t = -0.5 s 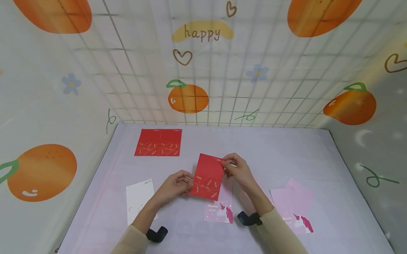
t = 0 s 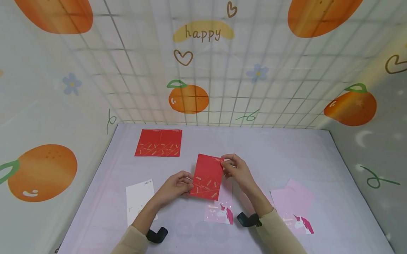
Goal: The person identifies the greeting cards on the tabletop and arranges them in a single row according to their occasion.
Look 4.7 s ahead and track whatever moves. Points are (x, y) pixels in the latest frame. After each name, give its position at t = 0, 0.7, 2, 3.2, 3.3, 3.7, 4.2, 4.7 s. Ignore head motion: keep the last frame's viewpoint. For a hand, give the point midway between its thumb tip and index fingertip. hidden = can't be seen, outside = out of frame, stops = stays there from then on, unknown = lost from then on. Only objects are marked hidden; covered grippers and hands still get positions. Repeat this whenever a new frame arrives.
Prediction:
red greeting card with gold pattern: (207, 177) (204, 172) (201, 165) (190, 140) (190, 140) (191, 142) stops
left hand: (192, 182) (190, 179) (187, 171) (178, 145) (178, 144) (179, 146) stops
right hand: (220, 160) (214, 172) (212, 170) (201, 145) stops

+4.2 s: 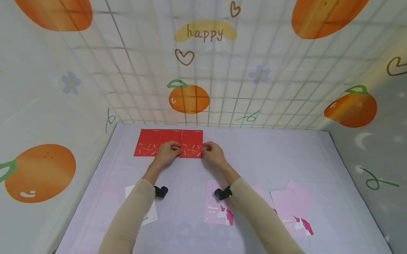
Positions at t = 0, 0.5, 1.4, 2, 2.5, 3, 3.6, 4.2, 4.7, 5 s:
left hand: (180, 148) (180, 148) (180, 147) (183, 152) (186, 160) (189, 167) (194, 173) (189, 175) (172, 176) (162, 177)
right hand: (201, 148) (201, 148) (203, 147) (210, 151) (219, 159) (225, 162) (226, 169) (219, 172) (198, 170) (185, 170)

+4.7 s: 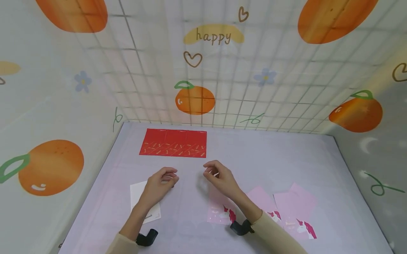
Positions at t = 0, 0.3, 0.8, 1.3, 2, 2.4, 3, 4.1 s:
white greeting card with diamond drawing: (140, 198) (140, 198) (140, 198) (140, 198) (148, 202) (148, 202) (149, 203) (163, 199)
left hand: (176, 175) (167, 175) (153, 178) (136, 179) (133, 191) (133, 190) (134, 190) (146, 183)
right hand: (202, 170) (190, 170) (170, 173) (162, 174) (155, 183) (155, 183) (155, 184) (165, 180)

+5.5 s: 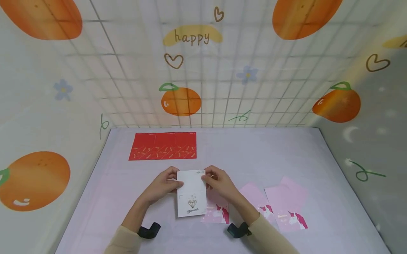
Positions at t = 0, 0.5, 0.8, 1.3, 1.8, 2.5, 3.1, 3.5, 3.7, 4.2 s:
white greeting card with diamond drawing: (192, 193) (200, 186) (202, 181) (204, 179) (203, 178) (198, 171) (201, 167) (205, 154) (206, 149) (209, 141)
left hand: (182, 179) (186, 180) (189, 185) (190, 188) (189, 187) (185, 181) (187, 175) (192, 161) (193, 156) (197, 149)
right hand: (200, 177) (210, 171) (213, 166) (214, 164) (213, 166) (211, 177) (213, 174) (216, 162) (217, 157) (220, 149)

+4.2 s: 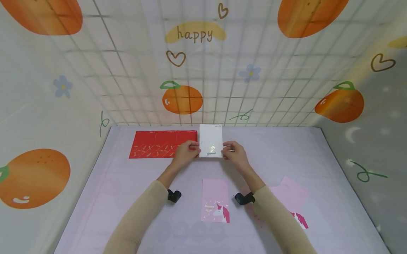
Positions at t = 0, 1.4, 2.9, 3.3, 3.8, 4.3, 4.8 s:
left hand: (198, 148) (200, 150) (198, 153) (195, 161) (194, 170) (196, 175) (201, 179)
right hand: (221, 148) (220, 147) (226, 147) (230, 155) (233, 165) (230, 174) (228, 181)

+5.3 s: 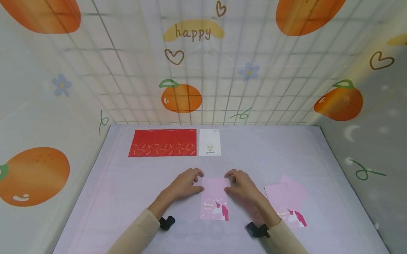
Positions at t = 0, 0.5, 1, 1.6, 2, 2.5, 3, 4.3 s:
pink unicorn greeting card: (214, 198) (214, 198) (215, 198) (214, 198) (214, 198) (214, 197) (214, 196) (220, 185)
left hand: (202, 183) (202, 184) (203, 186) (202, 186) (201, 186) (202, 184) (202, 184) (206, 190)
right hand: (224, 182) (223, 183) (225, 181) (224, 181) (224, 180) (224, 178) (224, 177) (234, 169)

